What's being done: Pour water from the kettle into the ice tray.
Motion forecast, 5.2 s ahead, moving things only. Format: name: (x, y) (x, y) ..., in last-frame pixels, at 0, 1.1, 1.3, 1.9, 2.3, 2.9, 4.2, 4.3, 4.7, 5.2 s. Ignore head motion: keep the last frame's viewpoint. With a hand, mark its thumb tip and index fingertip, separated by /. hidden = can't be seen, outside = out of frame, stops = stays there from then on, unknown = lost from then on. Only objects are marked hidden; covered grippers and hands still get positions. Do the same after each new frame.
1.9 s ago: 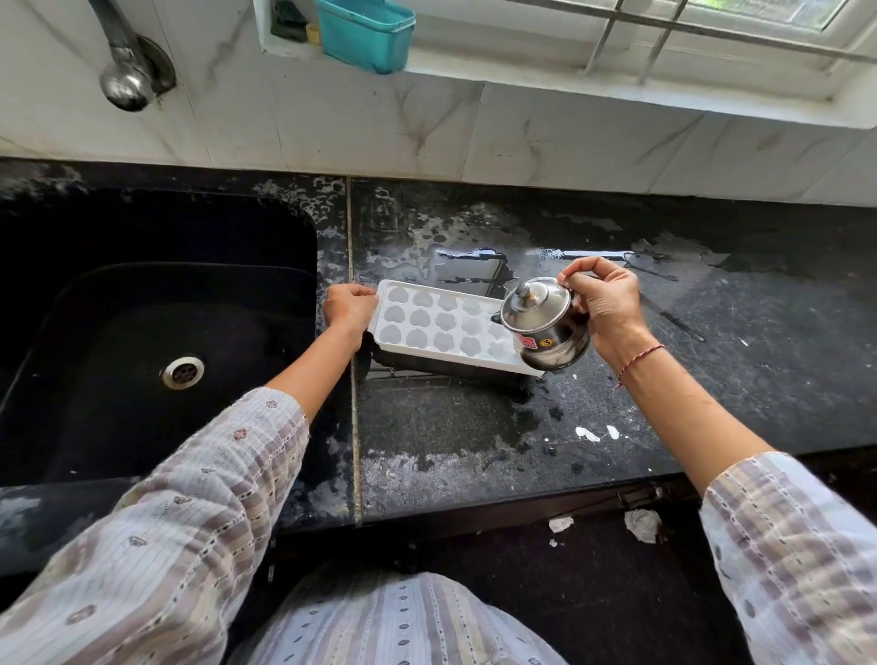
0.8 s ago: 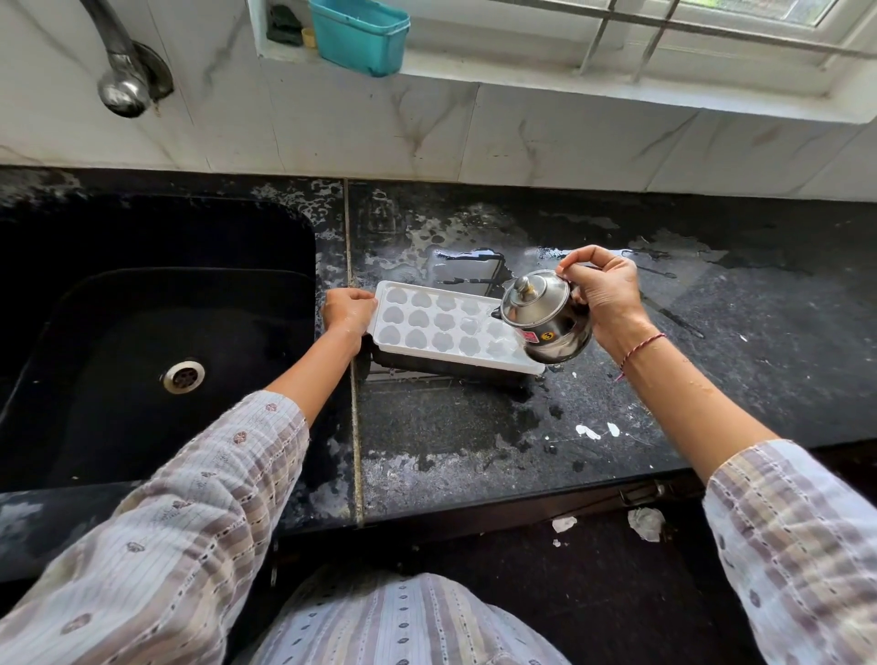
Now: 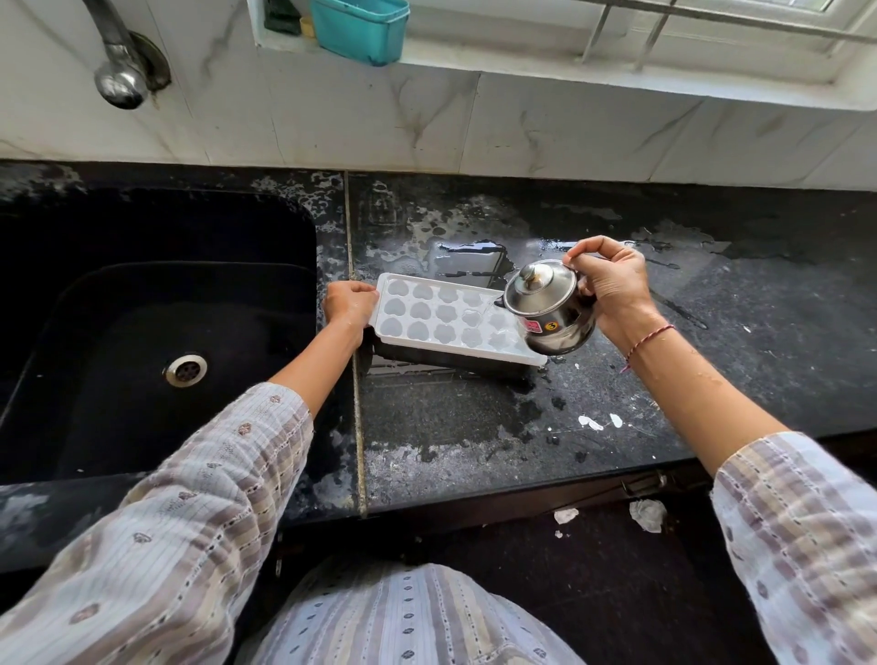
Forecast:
small steel kettle with lid: (550, 307) (516, 298) (517, 298) (519, 298) (518, 299) (512, 300) (515, 284) stops
right hand: (566, 264)/(569, 255) (525, 255)/(526, 248) (527, 256)/(528, 247) (527, 255)/(526, 248) (527, 254)/(525, 249) (528, 256)/(532, 246) (525, 243)/(523, 234) stops

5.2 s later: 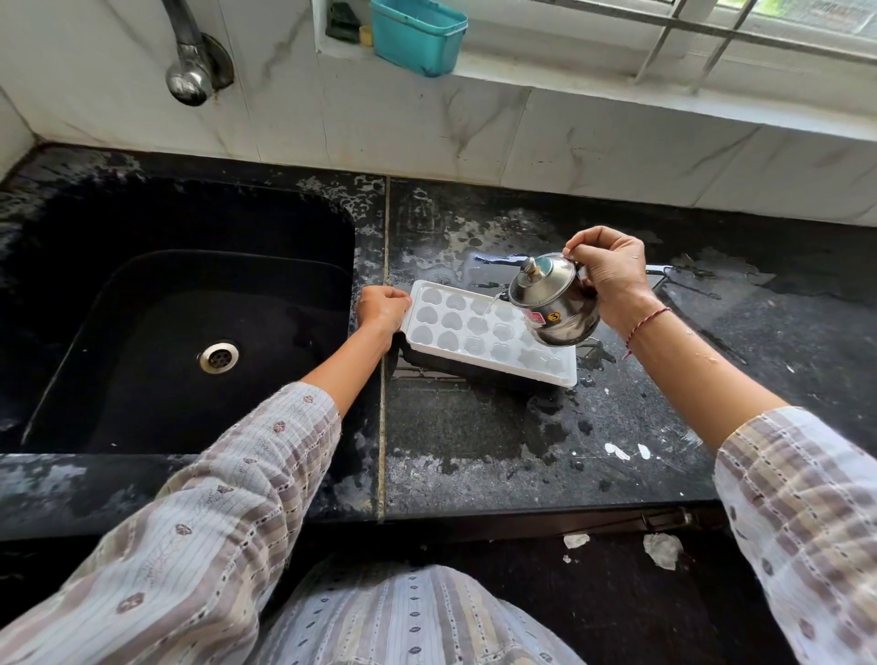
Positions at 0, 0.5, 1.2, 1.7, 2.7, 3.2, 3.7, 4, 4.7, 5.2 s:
small steel kettle with lid: (555, 299) (555, 298) (548, 291) (549, 292) (551, 287) (552, 287) (542, 284) (528, 277) stops
right hand: (568, 257)/(566, 249) (568, 256)/(566, 248) (566, 250)/(566, 242) (563, 252)/(561, 241) (561, 246)/(558, 238) (564, 245)/(559, 236) (557, 243)/(559, 234) (541, 238)/(541, 228) (534, 234)/(531, 225) (536, 231)/(532, 223)

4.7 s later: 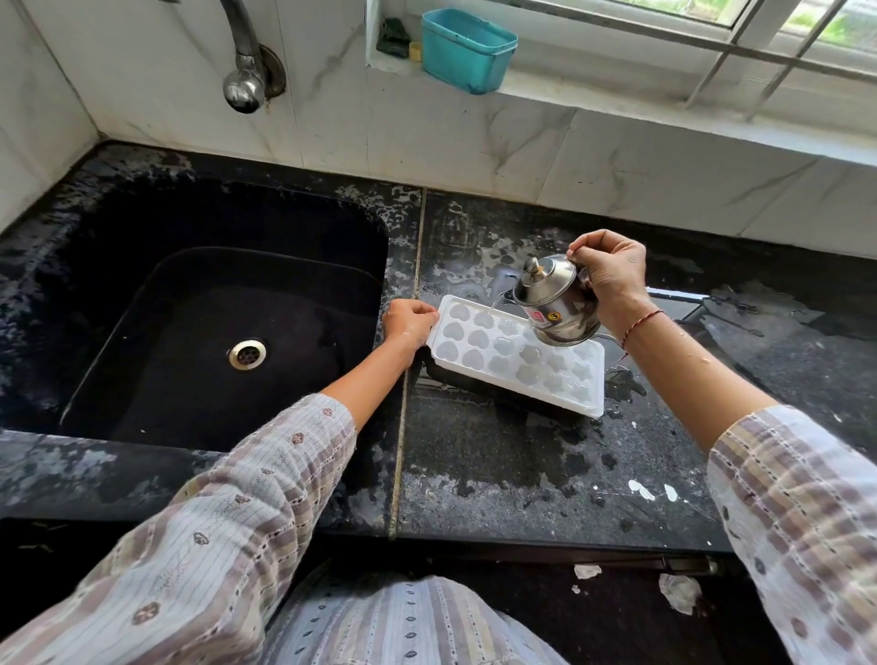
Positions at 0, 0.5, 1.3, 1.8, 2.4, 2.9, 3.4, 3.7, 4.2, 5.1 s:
small steel kettle with lid: (558, 300) (560, 298) (562, 298) (557, 306) (554, 316) (557, 318) (560, 317) (559, 316) (558, 317) (552, 337)
right hand: (570, 258)/(568, 250) (573, 256)/(570, 248) (572, 259)/(570, 248) (573, 266)/(574, 256) (565, 274)/(565, 268) (566, 273)/(565, 267) (568, 271)/(567, 267) (568, 268)/(566, 264) (571, 274)/(571, 268) (559, 293)/(559, 287)

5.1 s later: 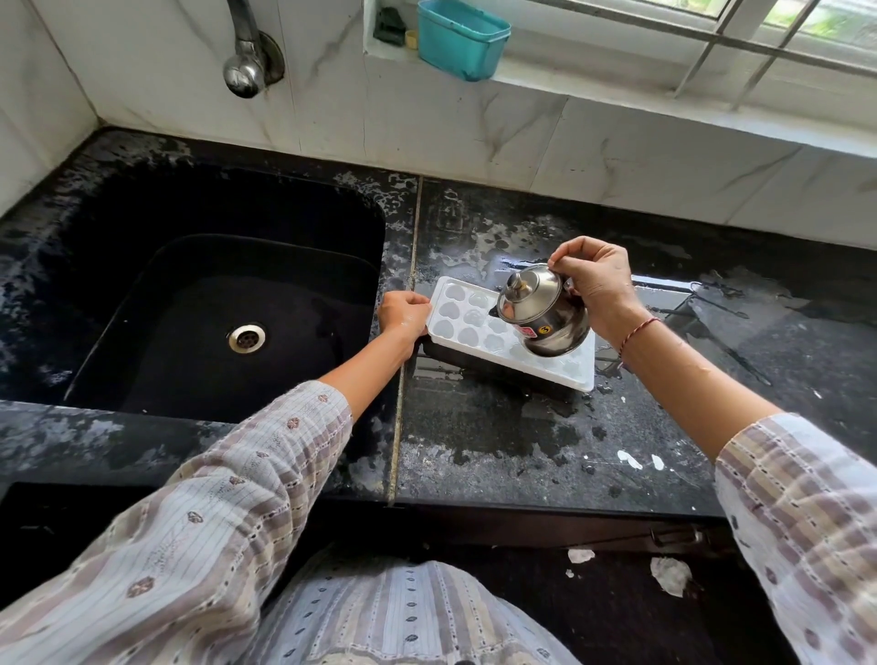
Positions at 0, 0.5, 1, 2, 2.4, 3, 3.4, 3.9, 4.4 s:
small steel kettle with lid: (544, 311) (544, 309) (546, 310) (530, 304) (516, 298) stops
right hand: (551, 269)/(550, 262) (548, 265)/(548, 260) (550, 267)/(548, 261) (540, 260)/(539, 253) (522, 253)/(521, 247) (515, 249)/(511, 244) (517, 250)/(512, 243) (518, 249)/(514, 244) (525, 254)/(523, 246)

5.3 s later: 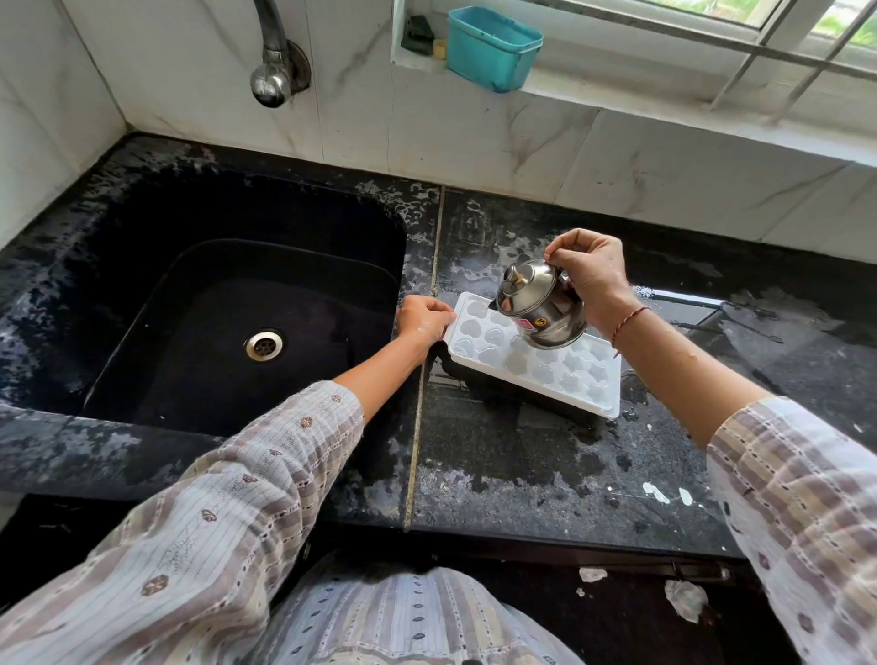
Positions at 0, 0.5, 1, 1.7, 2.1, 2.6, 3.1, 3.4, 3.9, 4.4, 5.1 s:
small steel kettle with lid: (543, 304) (545, 298) (547, 296) (548, 296) (547, 297) (548, 293) (550, 288) stops
right hand: (548, 263)/(545, 256) (550, 255)/(547, 249) (550, 253)/(548, 246) (551, 252)/(547, 245) (561, 258)/(564, 245) (557, 252)/(556, 244) (553, 247)/(552, 238) (554, 245)/(552, 237) stops

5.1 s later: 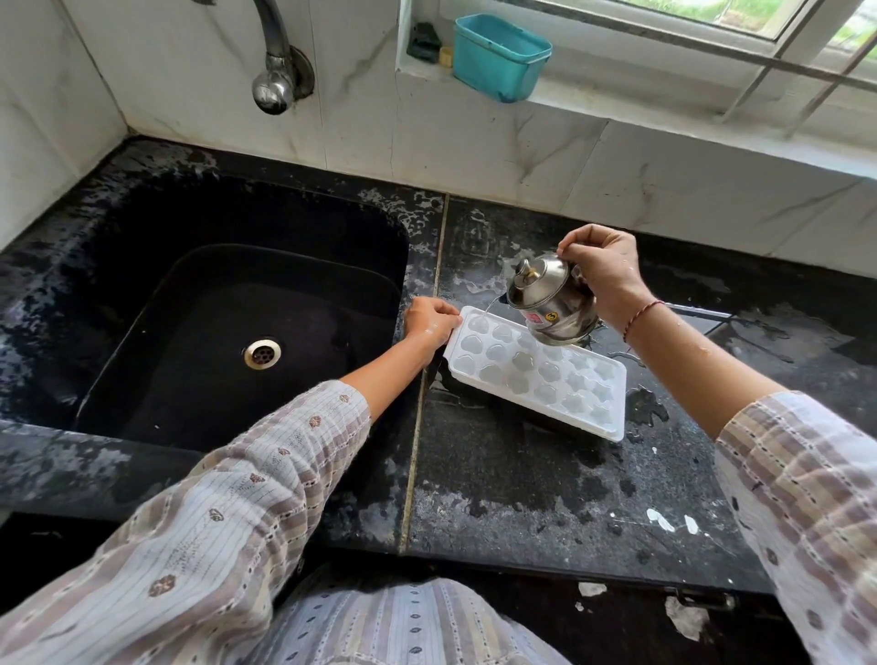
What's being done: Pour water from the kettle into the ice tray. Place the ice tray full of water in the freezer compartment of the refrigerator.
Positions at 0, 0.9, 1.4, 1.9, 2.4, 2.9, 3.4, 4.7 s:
small steel kettle with lid: (555, 299) (551, 288) (525, 255) (513, 248) stops
white plastic ice tray: (537, 373) (537, 373) (537, 373) (537, 373) (537, 373) (537, 373) (536, 370) (580, 369)
left hand: (458, 321)/(459, 318) (519, 267)/(522, 271) (497, 238)/(510, 231) (486, 231)/(496, 223) (490, 242)/(466, 220) (450, 292)/(455, 296) (452, 313)/(459, 333) (494, 306)/(504, 321)
right hand: (561, 256)/(559, 250) (577, 255)/(582, 247) (558, 245)/(558, 232) (543, 241)/(541, 232) (562, 241)/(568, 231) (653, 334)/(651, 334) (633, 373)/(620, 390) (688, 395)/(670, 405)

